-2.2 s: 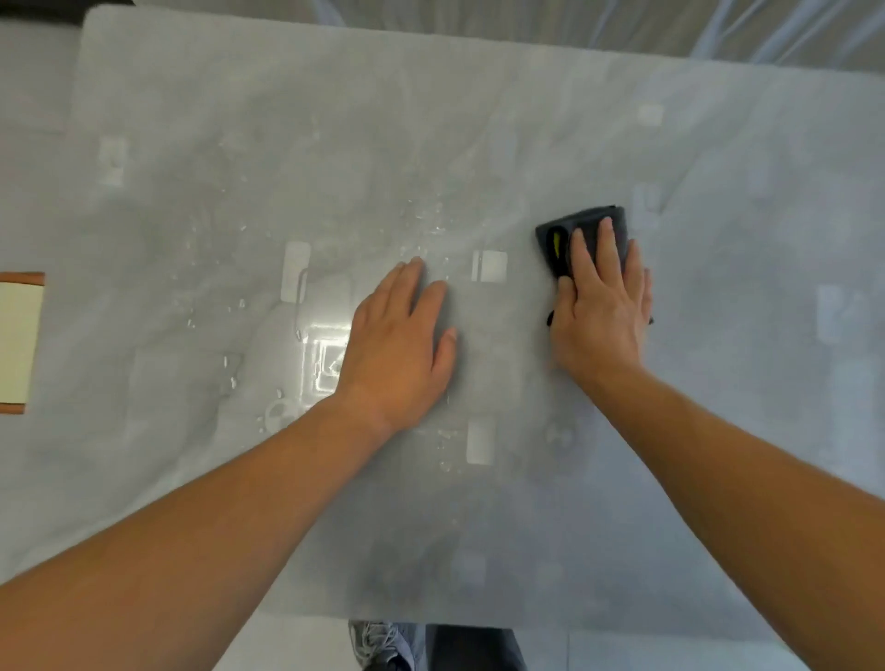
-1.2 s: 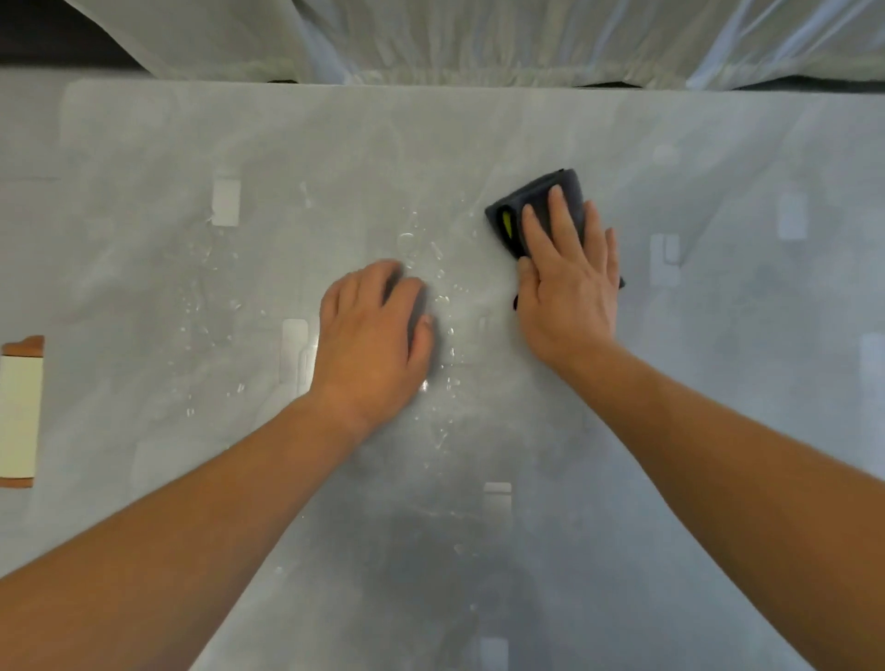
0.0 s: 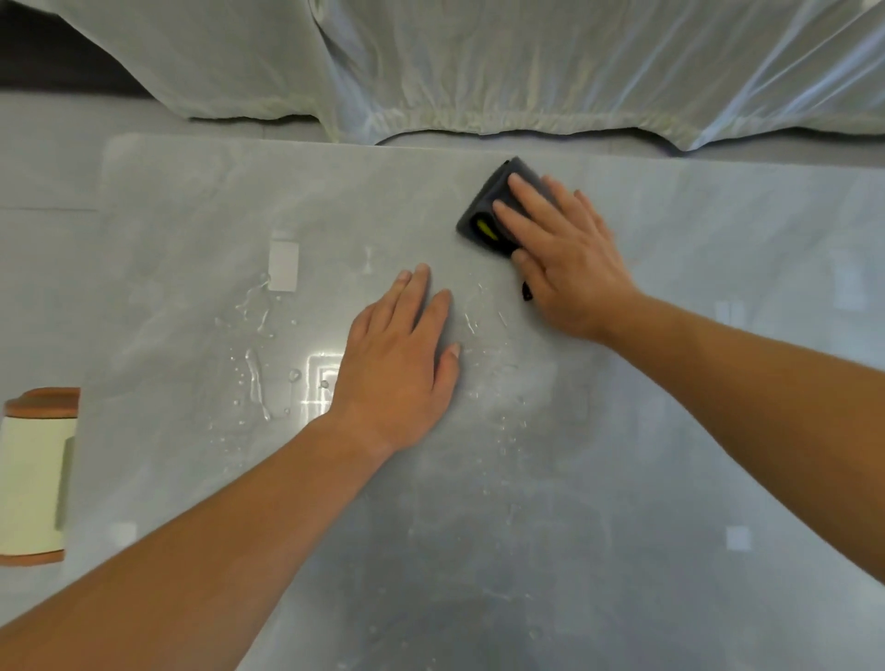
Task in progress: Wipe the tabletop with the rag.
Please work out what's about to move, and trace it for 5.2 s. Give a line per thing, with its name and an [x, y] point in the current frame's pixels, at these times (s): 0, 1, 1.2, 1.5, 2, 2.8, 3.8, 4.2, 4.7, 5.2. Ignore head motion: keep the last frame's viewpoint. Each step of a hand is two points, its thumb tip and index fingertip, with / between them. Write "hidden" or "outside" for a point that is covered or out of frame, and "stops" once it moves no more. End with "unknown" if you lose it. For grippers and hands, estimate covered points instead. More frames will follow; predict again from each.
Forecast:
dark gray folded rag: [523, 224] [554, 287] [501, 398] [540, 380] [541, 449] [566, 517] outside outside outside [411, 633]
left hand: [451, 341]/[441, 288] [417, 433]/[405, 375] [422, 467]/[410, 404] [427, 508]/[417, 439] [424, 555]/[407, 490] [433, 667]/[408, 588] outside/[372, 663] outside/[308, 666] outside outside/[261, 591]
right hand: [521, 252]/[502, 202] [545, 315]/[543, 259] [508, 438]/[479, 381] [521, 418]/[524, 358] [526, 487]/[525, 427] [559, 549]/[555, 490] outside/[533, 662] outside/[513, 661] outside/[437, 644] [391, 665]/[401, 602]

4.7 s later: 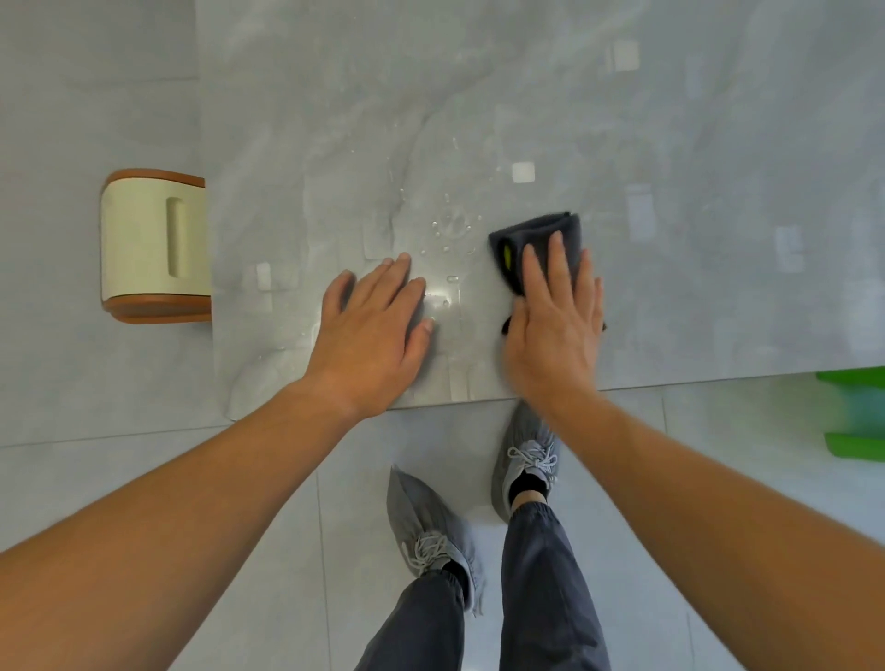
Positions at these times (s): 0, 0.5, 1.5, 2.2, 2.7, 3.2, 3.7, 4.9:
dark gray folded rag: [542, 267] [511, 237] [475, 180] [470, 95] [468, 9] outside outside outside
left hand: [424, 317]/[418, 282] [392, 263]/[379, 219] [385, 212]/[370, 176] [363, 97]/[342, 54] [344, 31]/outside [320, 15]/outside [314, 29]/outside [303, 103]/[293, 66]
right hand: [525, 302]/[533, 247] [496, 271]/[499, 216] [466, 216]/[461, 164] [464, 119]/[449, 84] [463, 40]/outside outside outside outside

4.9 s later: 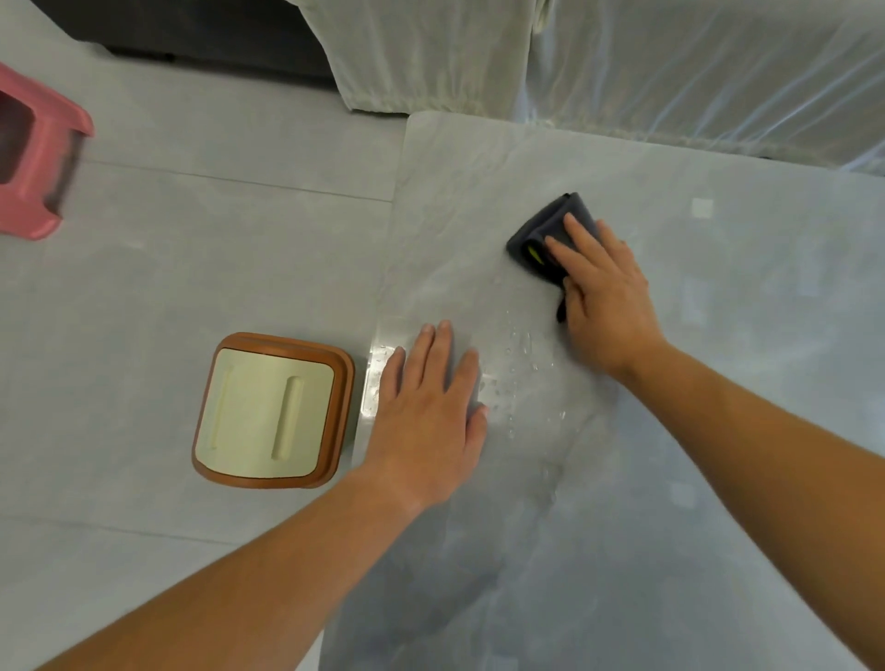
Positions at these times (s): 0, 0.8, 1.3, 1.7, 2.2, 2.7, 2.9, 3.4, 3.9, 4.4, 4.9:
dark gray folded rag: [567, 253] [546, 352] [567, 389] [524, 496] [547, 547] [519, 632] [548, 638] [532, 663] [484, 568] [507, 375] [488, 150]
left hand: [479, 398]/[470, 343] [479, 475]/[459, 413] [474, 477]/[457, 412] [452, 564]/[437, 489] [445, 588]/[439, 512] [418, 639]/[412, 561] [422, 662]/[418, 575] [419, 667]/[419, 580] [391, 564]/[389, 499] [421, 445]/[412, 385] [440, 346]/[428, 299]
right hand: [575, 280]/[555, 238] [549, 386]/[539, 336] [570, 430]/[559, 379] [531, 537]/[514, 485] [545, 587]/[541, 530] outside/[519, 615] outside/[539, 616] outside/[524, 639] [475, 606]/[474, 545] [494, 402]/[493, 351] [470, 175]/[467, 132]

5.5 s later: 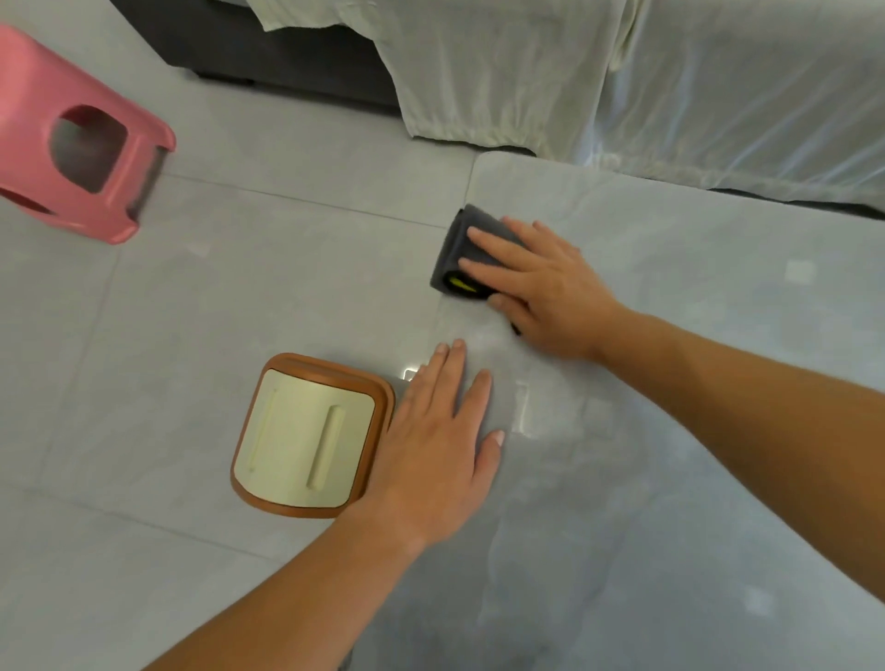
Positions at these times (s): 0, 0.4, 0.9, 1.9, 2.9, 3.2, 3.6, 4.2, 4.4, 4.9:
dark gray folded rag: [491, 261] [504, 298] [497, 314] [530, 325] [482, 585] [518, 483] [429, 491] outside outside [413, 633]
left hand: [496, 423]/[480, 368] [489, 469]/[477, 407] [477, 498]/[473, 435] [462, 598]/[462, 513] outside/[433, 634] outside/[426, 654] outside outside outside outside
right hand: [496, 295]/[468, 260] [508, 334]/[484, 295] [510, 341]/[480, 304] [519, 356]/[509, 306] [486, 627]/[464, 569] [510, 512]/[504, 456] [432, 522]/[406, 474] outside outside [419, 669]/[393, 614]

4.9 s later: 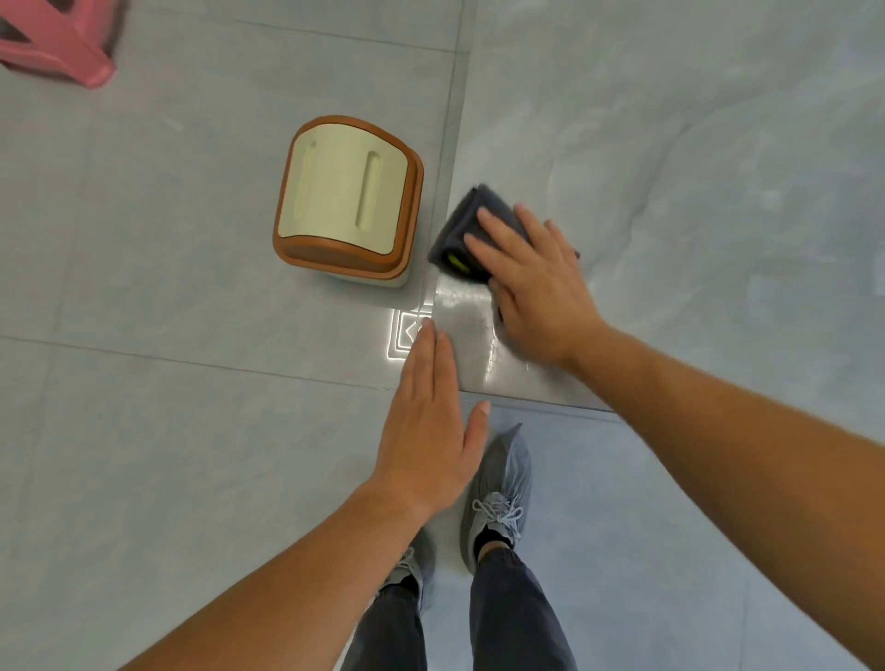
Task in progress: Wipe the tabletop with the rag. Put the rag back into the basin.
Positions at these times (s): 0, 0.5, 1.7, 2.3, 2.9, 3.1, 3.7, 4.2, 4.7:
dark gray folded rag: [491, 245] [540, 363] [579, 392] [878, 554] outside outside outside outside outside
left hand: [484, 397]/[445, 330] [477, 356]/[437, 309] [572, 377]/[558, 344] outside/[852, 477] outside outside outside outside outside
right hand: [497, 278]/[472, 232] [552, 400]/[517, 359] [600, 361]/[616, 347] outside outside outside outside outside outside

